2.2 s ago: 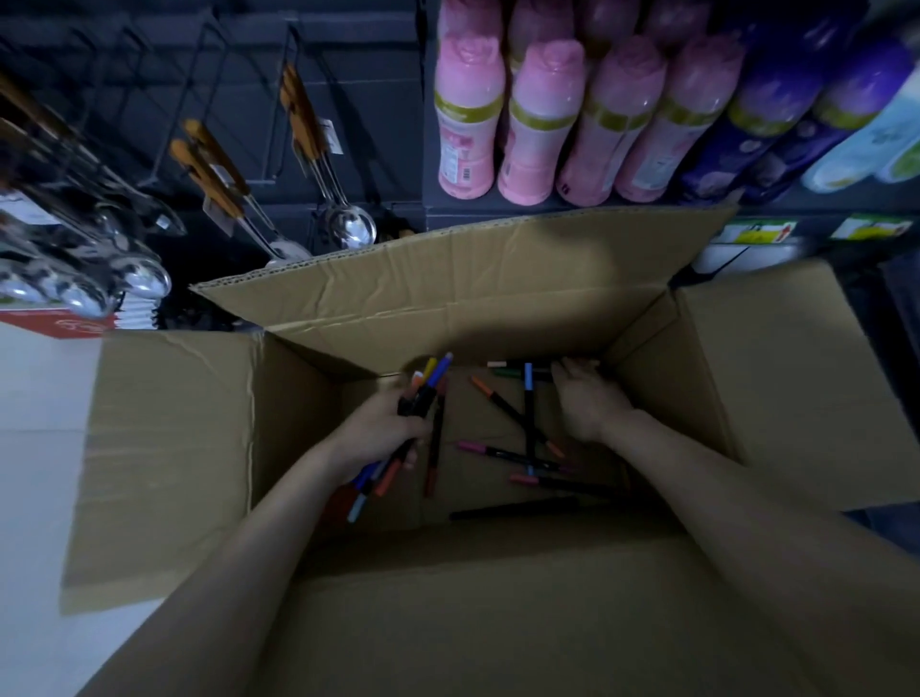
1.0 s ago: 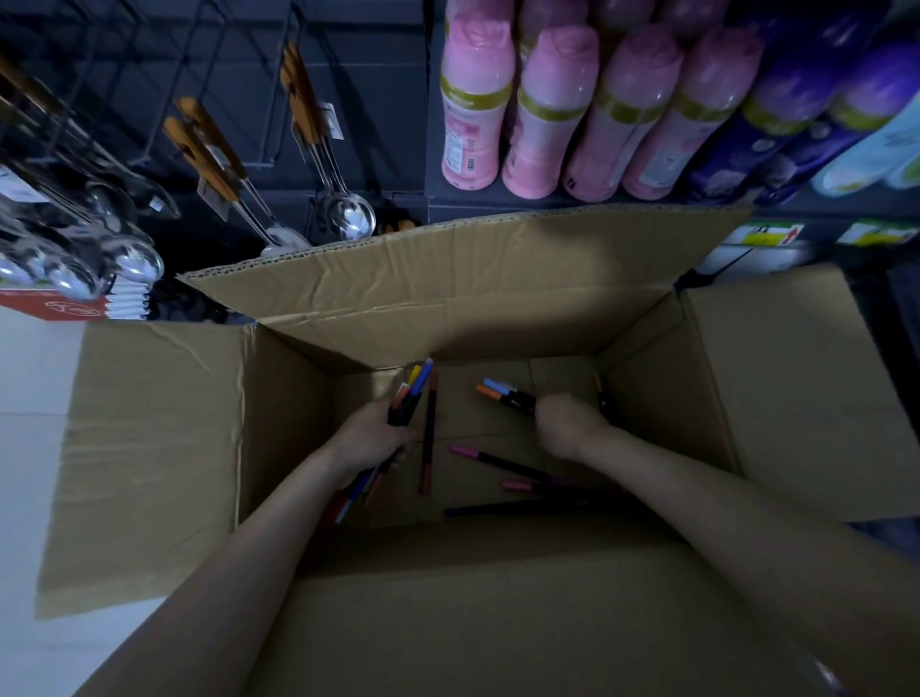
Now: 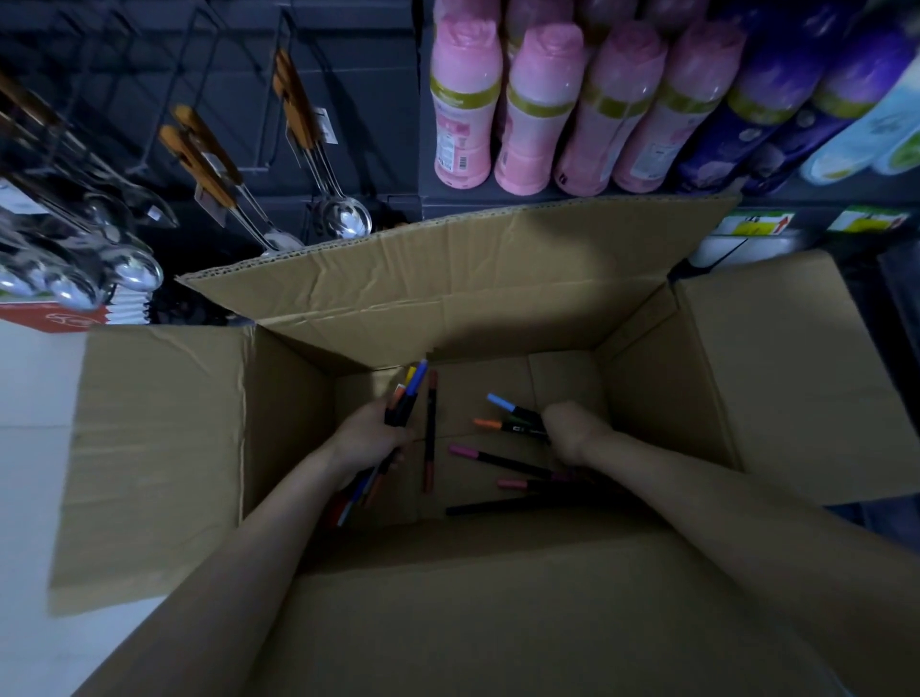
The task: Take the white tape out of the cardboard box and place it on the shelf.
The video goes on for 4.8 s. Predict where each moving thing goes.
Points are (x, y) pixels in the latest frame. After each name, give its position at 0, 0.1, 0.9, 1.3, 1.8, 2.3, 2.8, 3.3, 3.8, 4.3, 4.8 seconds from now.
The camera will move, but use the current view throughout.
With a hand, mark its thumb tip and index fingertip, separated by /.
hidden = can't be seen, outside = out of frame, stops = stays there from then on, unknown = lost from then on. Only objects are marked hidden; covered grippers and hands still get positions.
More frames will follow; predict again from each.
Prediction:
bunch of colored markers: (385, 438) (388, 439) (432, 412) (408, 437) (396, 426) (420, 423) (563, 470) outside outside outside outside
bunch of colored markers: (538, 425) (537, 421) (519, 452) (520, 496) (538, 468) (589, 406) (777, 469) outside outside hidden hidden
black marker with red caps: (430, 431) (430, 431) (430, 459) (421, 441) hidden hidden hidden hidden hidden hidden hidden
left hand: (413, 435)/(414, 419) (415, 435)/(414, 420) (445, 429)/(428, 430) (436, 436)/(436, 429) (425, 421)/(422, 424) (463, 395)/(454, 403) (638, 409)/(607, 430) outside outside outside outside
right hand: (553, 434)/(547, 431) (551, 433)/(544, 427) (533, 470)/(523, 465) (538, 511)/(527, 494) (535, 489)/(522, 484) (556, 430)/(547, 410) (733, 459)/(725, 454) outside outside unknown

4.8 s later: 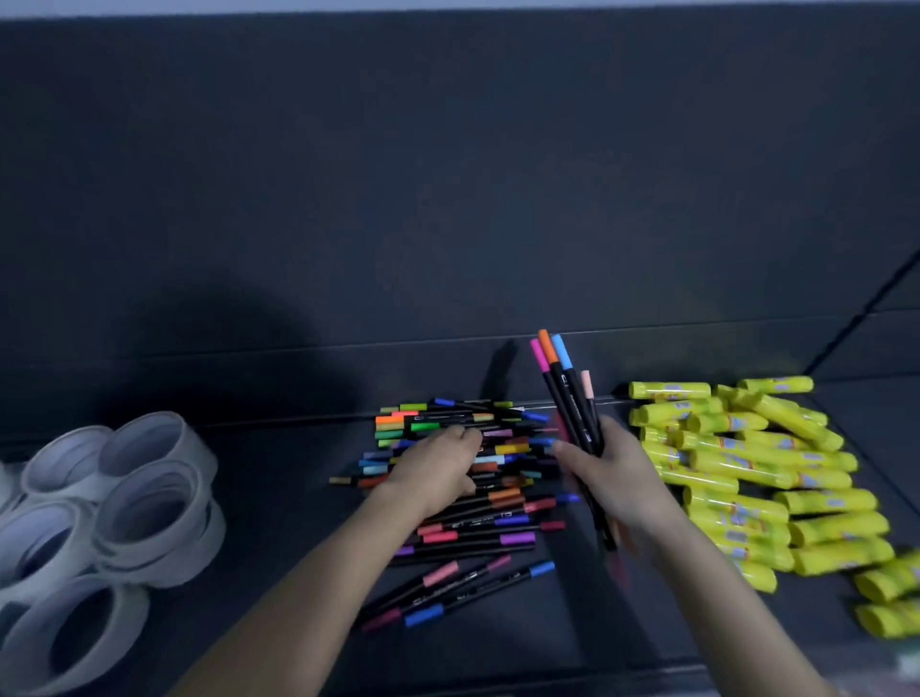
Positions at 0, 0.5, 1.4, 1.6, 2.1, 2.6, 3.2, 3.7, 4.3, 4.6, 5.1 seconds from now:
bunch of colored markers: (582, 431) (470, 416) hidden hidden hidden hidden hidden hidden hidden hidden hidden
left hand: (473, 479)/(469, 450) (427, 492)/(390, 409) (428, 480)/(364, 424) (408, 448)/(366, 417) (406, 417)/(370, 398) (425, 414)/(395, 388) (428, 454)/(408, 424) (418, 450)/(398, 416) (407, 403)/(395, 398) (417, 413)/(397, 397) (383, 576)/(353, 515)
right hand: (553, 443)/(567, 445) (477, 437)/(482, 415) (503, 423)/(497, 399) (544, 432)/(550, 431) (521, 415)/(531, 396) (514, 412)/(518, 390) (533, 451)/(523, 433) (506, 475)/(503, 431) (494, 426)/(494, 411) (498, 432)/(510, 392) (481, 597)/(506, 483)

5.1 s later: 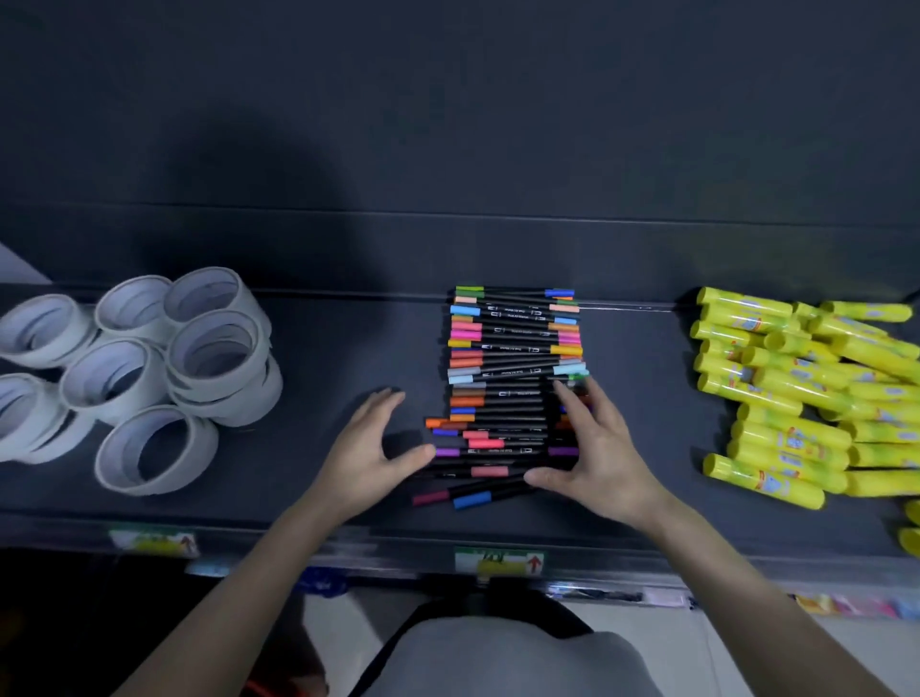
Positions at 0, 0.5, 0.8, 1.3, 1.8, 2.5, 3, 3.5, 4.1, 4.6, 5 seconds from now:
pile of colored markers: (510, 391) (511, 398) (516, 403) (513, 389) (515, 384) (511, 395) (508, 398) (524, 370) stops
white tape roll: (217, 351) (217, 351) (217, 351) (217, 351) (217, 351) (217, 351) (217, 351) (217, 351) (198, 349) (194, 352) (201, 344)
left hand: (431, 441)/(403, 386) (449, 420)/(448, 381) (489, 461)/(460, 386) (490, 501)/(458, 378) (509, 461)/(456, 348) (467, 312)/(453, 301) (448, 340)/(434, 314) (199, 322)/(196, 292) (135, 407)/(104, 312) (126, 404)/(113, 310) (116, 407)/(120, 306)
right hand: (524, 471)/(558, 373) (528, 442)/(571, 389) (540, 449)/(575, 389) (523, 478)/(567, 384) (562, 386)/(570, 366) (557, 320)/(550, 311) (534, 307)/(533, 286) (308, 351)/(314, 316) (159, 390)/(171, 286) (156, 403)/(174, 300) (171, 388)/(177, 291)

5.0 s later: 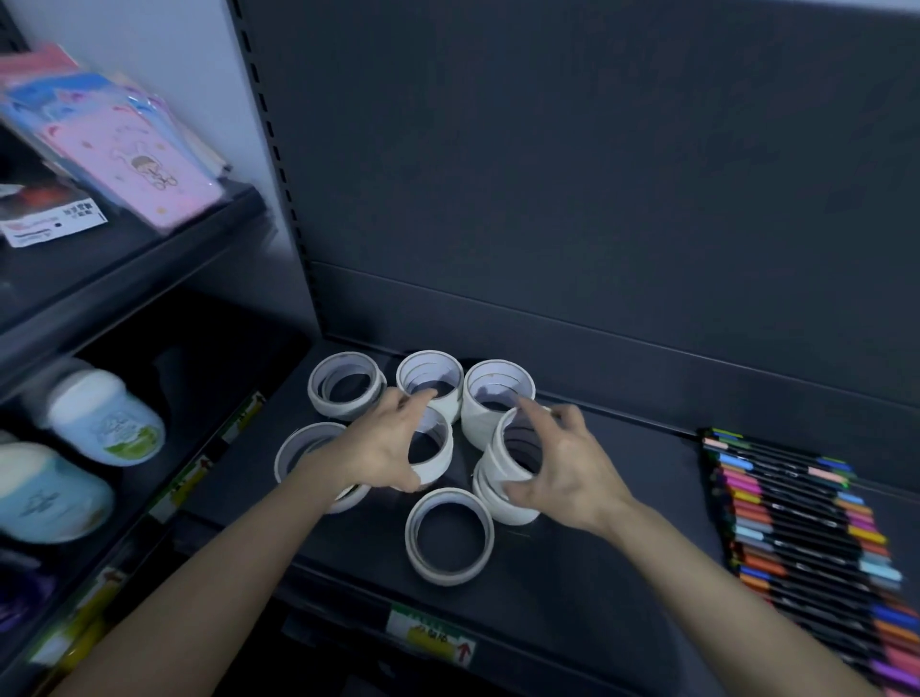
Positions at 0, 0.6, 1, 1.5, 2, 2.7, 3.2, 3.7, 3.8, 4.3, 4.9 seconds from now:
stack of white tape rolls: (316, 464) (316, 464) (331, 464) (337, 457) (333, 462) (335, 456) (339, 443) (365, 407) (364, 408) (365, 421) (365, 421)
stack of white tape rolls: (346, 385) (346, 385) (346, 385) (346, 385) (346, 385) (346, 385) (346, 385) (381, 350) stops
left hand: (416, 480)/(433, 384) (384, 450)/(367, 380) (292, 457)/(300, 448) (297, 433)/(297, 435) (314, 440)/(282, 456) (342, 503)/(320, 386) (356, 493)/(323, 381) (366, 452)/(365, 351) (372, 437)/(365, 349) (412, 394)/(420, 363) (424, 385)/(427, 365)
right hand: (500, 484)/(514, 390) (502, 480)/(550, 393) (517, 462)/(524, 437) (517, 455)/(521, 445) (474, 512)/(469, 503) (476, 612)/(466, 595) (449, 468)/(460, 434) (508, 395)/(554, 389) (508, 403)/(532, 406) (515, 394)/(521, 398) (523, 379)/(522, 383)

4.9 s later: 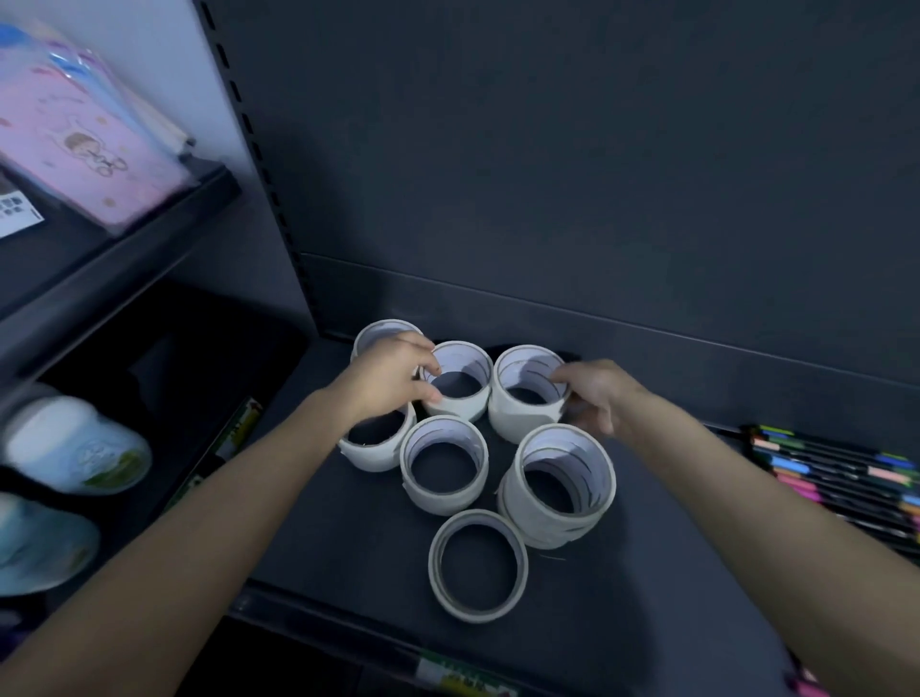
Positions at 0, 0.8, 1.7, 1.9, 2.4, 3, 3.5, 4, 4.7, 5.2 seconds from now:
stack of white tape rolls: (377, 434) (370, 418) (361, 423) stops
white tape roll: (563, 473) (551, 464) (544, 428) (518, 474) (479, 510) (488, 549) (436, 545) (419, 539) stops
white tape roll: (477, 565) (477, 565) (473, 562) (418, 549) (414, 556) (361, 540) (329, 510) stops
left hand: (441, 394)/(441, 368) (447, 514)/(405, 405) (437, 537)/(408, 554) (378, 524)/(353, 543) (385, 524)/(349, 554) (327, 514)/(315, 517) (330, 513)/(314, 488) (336, 561)/(304, 454) (363, 494)/(304, 407) (361, 424)/(358, 411)
right hand: (552, 382)/(550, 385) (551, 453)/(542, 465) (584, 432)/(589, 452) (547, 453)/(574, 491) (519, 491)/(537, 525) (536, 531)/(549, 561) (441, 557)/(470, 540) (403, 588)/(450, 485) (509, 521)/(554, 427) (491, 491)/(558, 415)

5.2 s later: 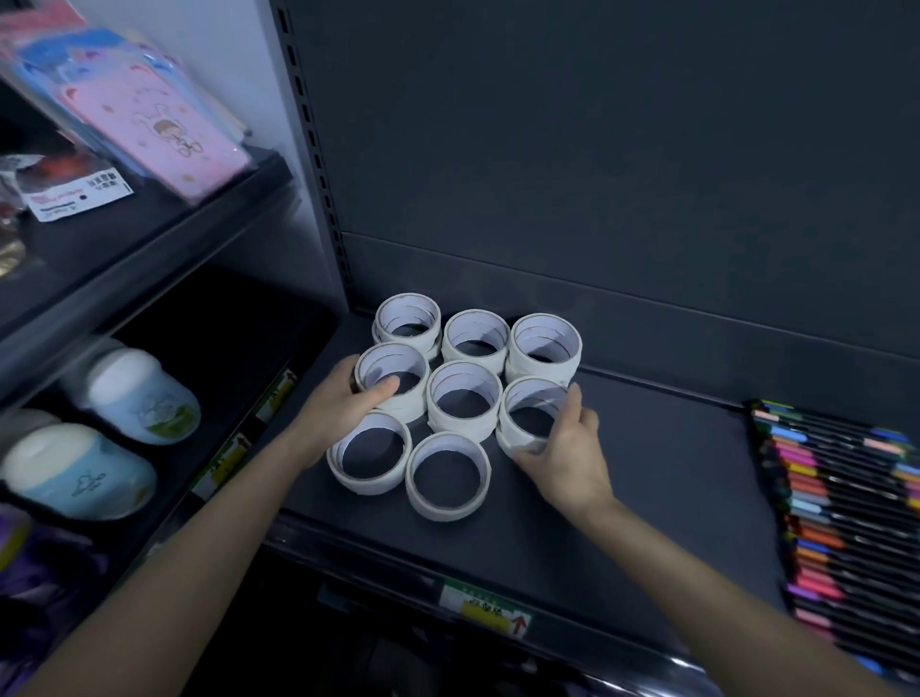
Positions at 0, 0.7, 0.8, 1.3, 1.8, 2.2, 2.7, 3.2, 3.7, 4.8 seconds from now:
white tape roll: (545, 341) (545, 341) (545, 341) (543, 338) (454, 440) (447, 465) stops
left hand: (396, 377)/(391, 369) (406, 408)/(384, 381) (404, 407)/(390, 384) (393, 395)/(374, 372) (390, 478)/(344, 394) (384, 493)/(354, 395) (384, 487)/(355, 394) (391, 485)/(369, 407) (379, 389)/(335, 357) (383, 313)/(361, 329)
right hand: (510, 444)/(572, 379) (496, 434)/(548, 390) (495, 438)/(549, 390) (512, 352)/(563, 326) (432, 470)/(461, 396) (430, 501)/(466, 426) (423, 505)/(453, 414) (428, 502)/(467, 409) (521, 429)/(549, 400) (540, 352)/(545, 366)

